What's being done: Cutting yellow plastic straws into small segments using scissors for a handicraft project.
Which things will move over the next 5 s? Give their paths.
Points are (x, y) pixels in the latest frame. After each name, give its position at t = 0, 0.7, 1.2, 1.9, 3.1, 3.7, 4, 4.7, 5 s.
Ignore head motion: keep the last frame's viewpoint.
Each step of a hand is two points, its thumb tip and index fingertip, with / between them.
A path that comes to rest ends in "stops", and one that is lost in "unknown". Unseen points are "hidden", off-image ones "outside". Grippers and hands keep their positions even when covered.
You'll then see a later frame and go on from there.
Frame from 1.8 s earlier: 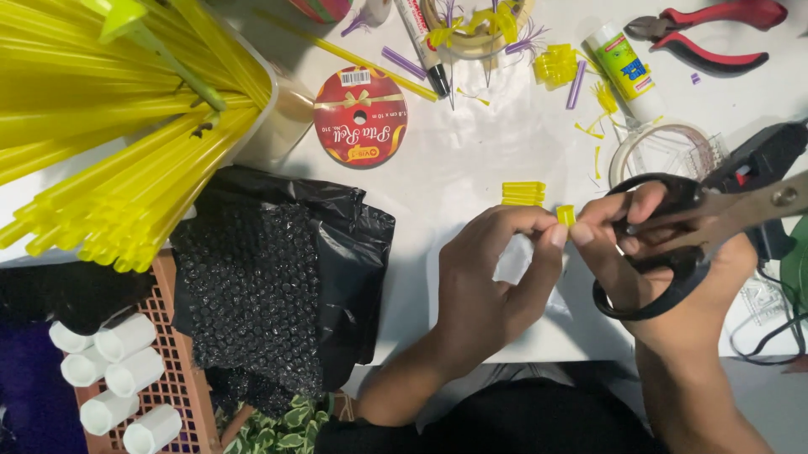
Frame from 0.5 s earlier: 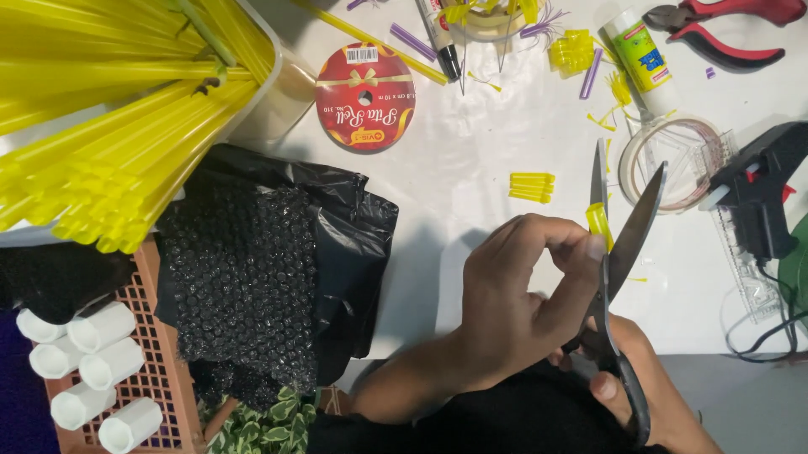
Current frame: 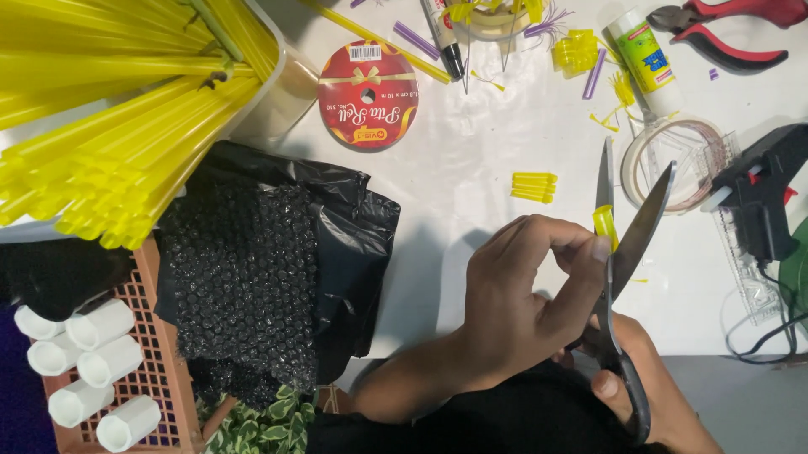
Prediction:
short yellow straw piece: (605, 226) (606, 225) (606, 225) (603, 226) (602, 239) (600, 240) (599, 244) (596, 250) (596, 254)
left hand: (596, 247)/(582, 256) (596, 247)/(582, 259) (597, 248)/(582, 259) (596, 250)/(583, 260) (594, 257)/(578, 273) (587, 250)/(577, 261) (589, 251)/(574, 268) (588, 256)/(575, 274) (586, 262)/(573, 279)
right hand: (600, 363)/(554, 350) (598, 360)/(552, 356) (597, 360)/(557, 354) (597, 354)/(570, 358) (601, 354)/(589, 357) (599, 362)/(583, 357) (597, 363)/(580, 359) (595, 361)/(587, 354) (599, 364)/(587, 358)

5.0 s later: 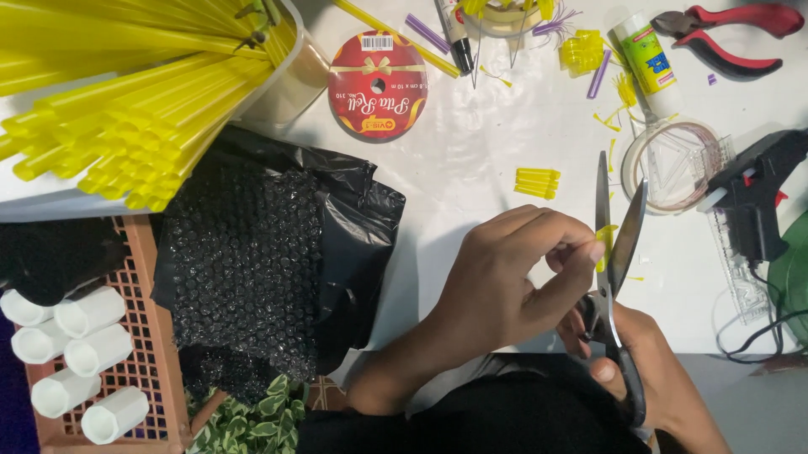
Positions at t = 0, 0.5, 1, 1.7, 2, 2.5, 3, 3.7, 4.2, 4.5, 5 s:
black-handled scissors: (605, 289) (605, 293) (604, 293) (605, 293) (604, 292) (601, 291) (597, 290) (596, 295) (596, 293) (596, 293) (624, 321)
short yellow straw piece: (605, 243) (602, 251) (599, 254) (595, 258) (591, 260) (583, 264) (575, 271) (572, 280) (570, 280) (572, 280) (570, 266)
left hand: (595, 250)/(581, 269) (590, 257)/(581, 272) (588, 259)/(576, 273) (586, 261)/(573, 275) (583, 261)/(569, 276) (575, 267)/(557, 279) (568, 272)/(551, 283) (565, 278)/(538, 291) (559, 272)/(531, 290) (560, 275)/(541, 290) (549, 270)/(552, 284)
right hand: (601, 355)/(586, 352) (599, 358)/(587, 350) (599, 358)/(590, 348) (602, 358)/(586, 340) (600, 357)/(587, 335) (605, 362)/(592, 338) (606, 362)/(600, 346) (610, 366)/(602, 349) (613, 365)/(608, 350) (611, 366)/(605, 351) (672, 414)/(591, 359)

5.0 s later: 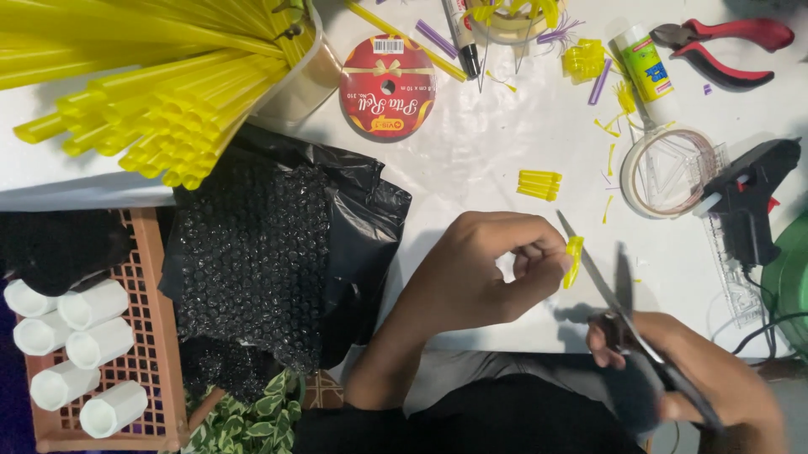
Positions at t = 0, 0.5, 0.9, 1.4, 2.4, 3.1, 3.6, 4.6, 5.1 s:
black-handled scissors: (624, 318) (764, 241) (761, 256) (766, 267) (609, 287) (609, 287) (610, 288) (626, 302) (574, 287)
short yellow straw piece: (573, 260) (586, 298) (599, 255) (603, 249) (600, 247) (599, 249) (599, 249) (589, 211) (570, 190)
left hand: (553, 264)/(556, 277) (573, 305)/(562, 310) (601, 264)/(583, 264) (592, 245)/(590, 259) (604, 250)/(584, 265) (602, 253)/(584, 269) (603, 253)/(589, 265) (578, 212)/(584, 207) (559, 200)/(568, 178)
right hand: (670, 406)/(590, 357) (600, 287)/(646, 281) (604, 249)/(655, 255) (631, 271)/(660, 280) (606, 367)/(568, 357) (604, 362)/(573, 356) (598, 356)/(584, 360) (590, 352)/(599, 304) (583, 328)/(620, 269)

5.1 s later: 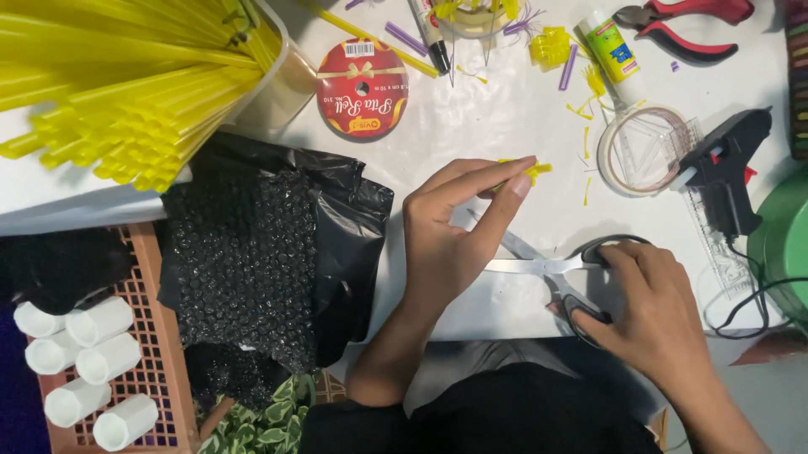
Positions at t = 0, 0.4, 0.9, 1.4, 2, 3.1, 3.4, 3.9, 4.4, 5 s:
short yellow straw piece: (533, 172) (557, 183) (584, 190) (576, 189) (562, 186) (544, 194) (558, 199) (494, 163) (483, 166) (470, 170)
short yellow straw piece: (515, 178) (515, 178) (515, 178) (515, 178) (515, 178) (515, 178) (515, 178) (515, 178) (518, 186) (564, 193)
left hand: (523, 182)/(530, 160) (548, 191)/(557, 177) (572, 198)/(578, 180) (564, 191)/(570, 190) (544, 186)/(553, 185) (537, 180)/(545, 175) (555, 192)/(548, 160) (485, 167)/(487, 149) (482, 163)/(484, 147) (558, 205)/(555, 183)
right hand: (574, 310)/(604, 249) (583, 290)/(598, 242) (586, 197)/(582, 197) (574, 195)/(581, 199) (585, 191)/(587, 197) (580, 182)/(580, 167) (569, 181)/(563, 166) (554, 159)/(554, 153) (537, 183)/(541, 177) (575, 179)/(574, 180)

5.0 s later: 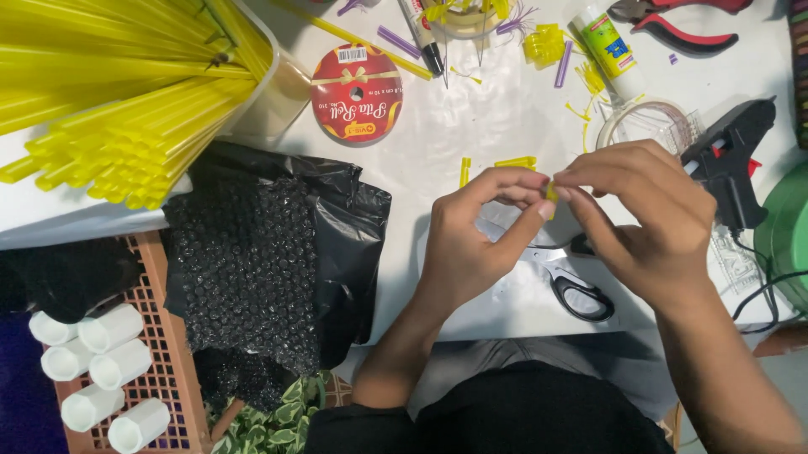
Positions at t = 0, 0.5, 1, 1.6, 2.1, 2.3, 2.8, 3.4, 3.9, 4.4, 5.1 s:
black-handled scissors: (547, 257) (547, 257) (547, 257) (547, 255) (614, 295) (651, 287) (578, 268) (580, 257) stops
short yellow straw piece: (552, 195) (564, 207) (558, 198) (539, 182) (526, 177) (539, 183) (562, 187) (569, 193) stops
left hand: (548, 207)/(544, 185) (559, 210)/(533, 199) (549, 203)/(548, 209) (531, 193)/(533, 193) (522, 185)/(524, 193) (534, 190)/(535, 196) (557, 202)/(553, 211) (563, 210)/(558, 221) stops
right hand: (564, 180)/(563, 181) (595, 213)/(595, 200) (564, 188)/(562, 194) (583, 298)/(603, 239) (635, 342)/(650, 296) (637, 345)/(627, 344) (576, 320)/(556, 327) (578, 313)/(560, 321) (577, 312)/(559, 319) (575, 310)/(562, 317) (579, 310)/(573, 317)

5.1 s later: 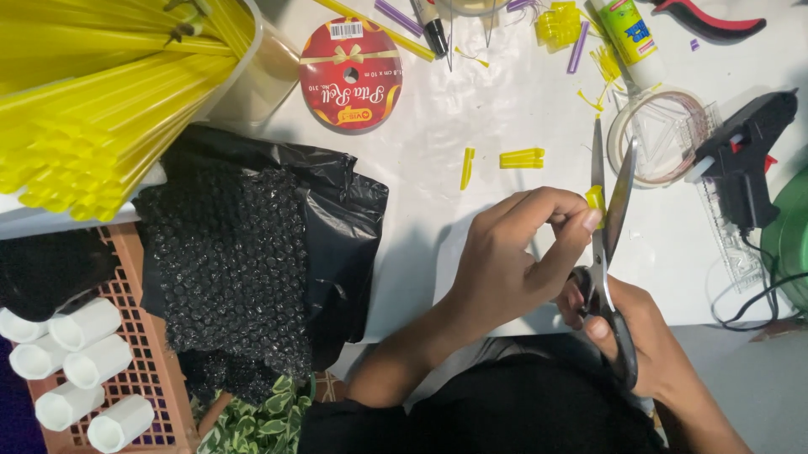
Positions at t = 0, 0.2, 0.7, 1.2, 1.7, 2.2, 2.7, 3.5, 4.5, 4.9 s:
short yellow straw piece: (596, 204) (596, 206) (592, 213) (592, 222) (590, 228) (594, 221) (586, 225) (580, 235) (576, 245) (574, 247)
left hand: (585, 217)/(579, 228) (584, 220)/(577, 230) (583, 226)/(571, 241) (582, 234)/(564, 250) (579, 239)/(570, 250) (583, 229)/(575, 236) (571, 220)/(564, 237) (565, 232)/(563, 248) (562, 242)/(565, 252) (562, 246)/(565, 256)
right hand: (592, 317)/(580, 320) (591, 319)/(584, 321) (594, 321)/(585, 322) (592, 323)/(584, 323) (590, 325)/(582, 321) (590, 319)/(582, 319) (586, 319)/(581, 319) (584, 322)/(580, 320) (590, 322)/(596, 317) (599, 327)/(602, 318)

